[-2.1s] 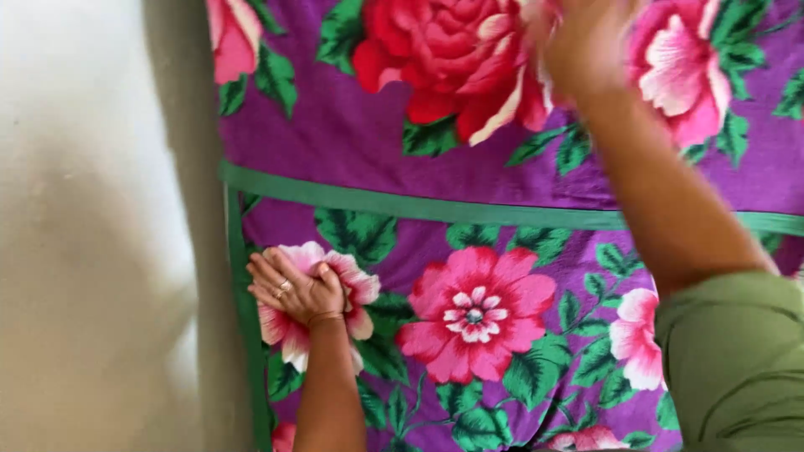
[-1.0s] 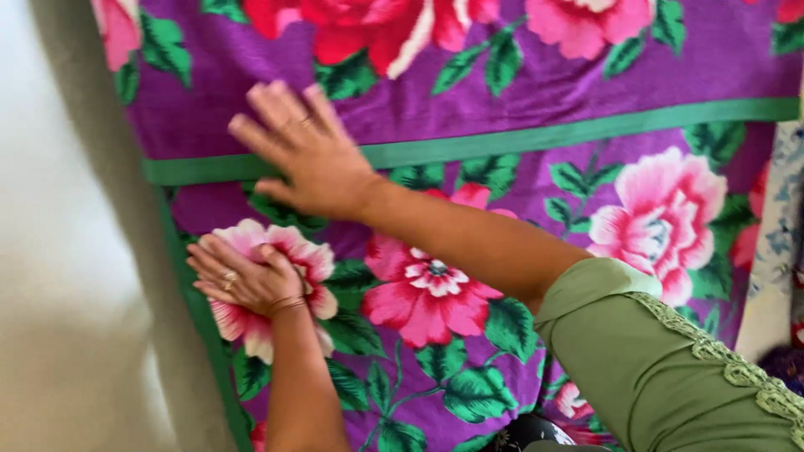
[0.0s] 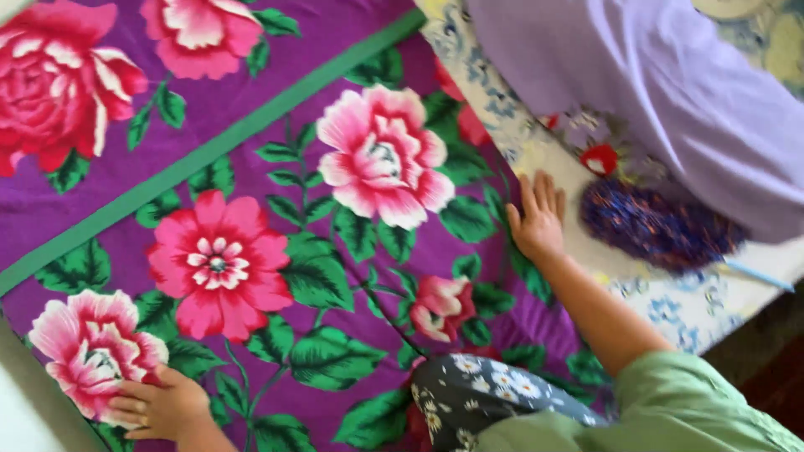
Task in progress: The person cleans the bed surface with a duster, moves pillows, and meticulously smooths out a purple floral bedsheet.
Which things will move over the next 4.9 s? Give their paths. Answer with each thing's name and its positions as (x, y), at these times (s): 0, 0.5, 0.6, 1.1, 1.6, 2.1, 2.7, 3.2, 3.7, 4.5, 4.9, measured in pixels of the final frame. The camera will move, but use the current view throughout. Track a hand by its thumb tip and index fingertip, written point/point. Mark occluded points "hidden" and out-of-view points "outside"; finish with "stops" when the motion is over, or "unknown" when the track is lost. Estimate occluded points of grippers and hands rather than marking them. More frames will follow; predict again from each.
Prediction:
purple floral bedsheet with green trim: (329, 345) (320, 345) (320, 347) (322, 366) (321, 357) (323, 371) (322, 377) (333, 391) (331, 364) (323, 375) (326, 356)
left hand: (157, 369)/(116, 391) outside outside outside outside outside outside outside outside outside outside
right hand: (510, 210)/(525, 179) (542, 298)/(550, 265) (553, 316)/(562, 283) (572, 342)/(596, 302) (609, 324)/(615, 314) (628, 402)/(627, 367) (614, 363)/(626, 345) (628, 396)/(656, 370) (524, 451)/(537, 410) outside/(537, 413) (547, 448)/(542, 419)

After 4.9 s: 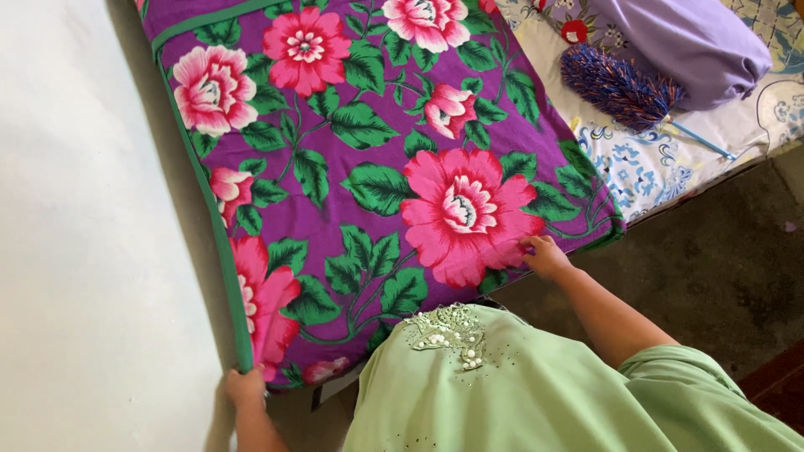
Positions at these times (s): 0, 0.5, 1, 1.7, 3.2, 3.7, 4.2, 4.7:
left hand: (260, 365)/(245, 370) (308, 283)/(274, 270) (393, 248)/(342, 250) (399, 119)/(343, 142) (401, 134)/(343, 163) stops
right hand: (521, 258)/(519, 242) (552, 238)/(552, 222) (586, 204)/(592, 205) (503, 53)/(514, 39) (357, 14)/outside outside (363, 0)/outside outside

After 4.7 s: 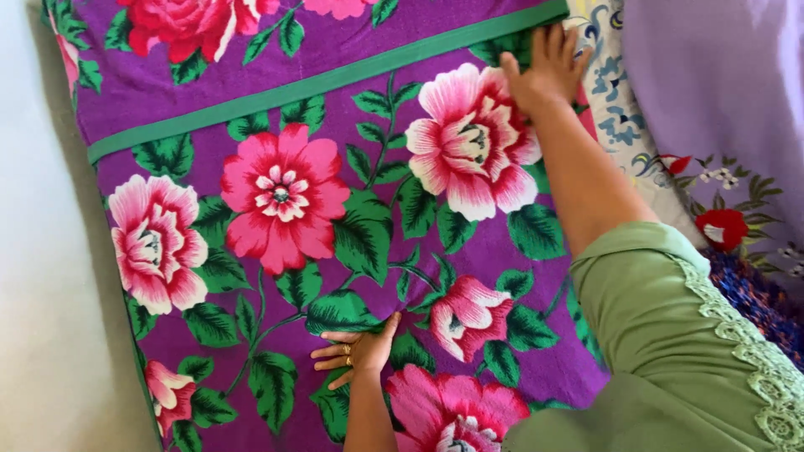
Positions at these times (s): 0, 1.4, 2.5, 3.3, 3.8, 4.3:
purple floral bedsheet with green trim: (342, 303) (336, 332) (338, 377) (336, 366) (334, 353) (330, 364)
left hand: (403, 312)/(320, 339) outside/(408, 421) outside outside outside outside
right hand: (501, 52)/(539, 23) (629, 379)/(629, 370) outside outside outside outside

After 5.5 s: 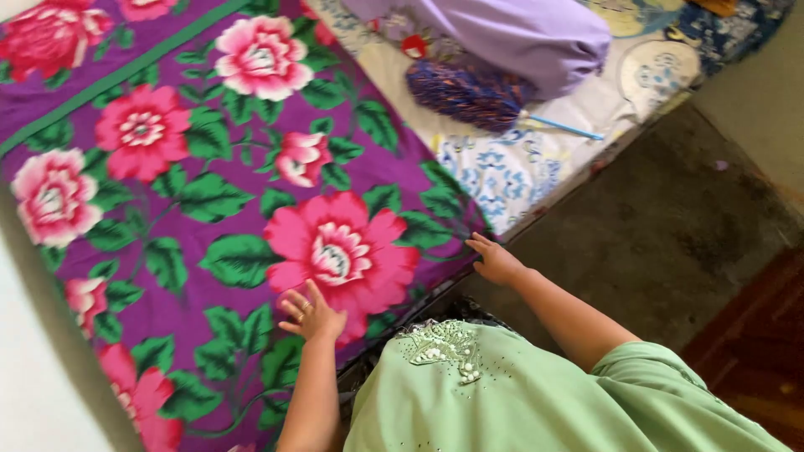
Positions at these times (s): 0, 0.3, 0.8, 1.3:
left hand: (344, 310)/(305, 284) (365, 297)/(327, 274) (379, 296)/(326, 271) (356, 277)/(326, 271)
right hand: (476, 265)/(467, 240) (554, 275)/(551, 262) (579, 281)/(578, 273) (534, 180)/(531, 170)

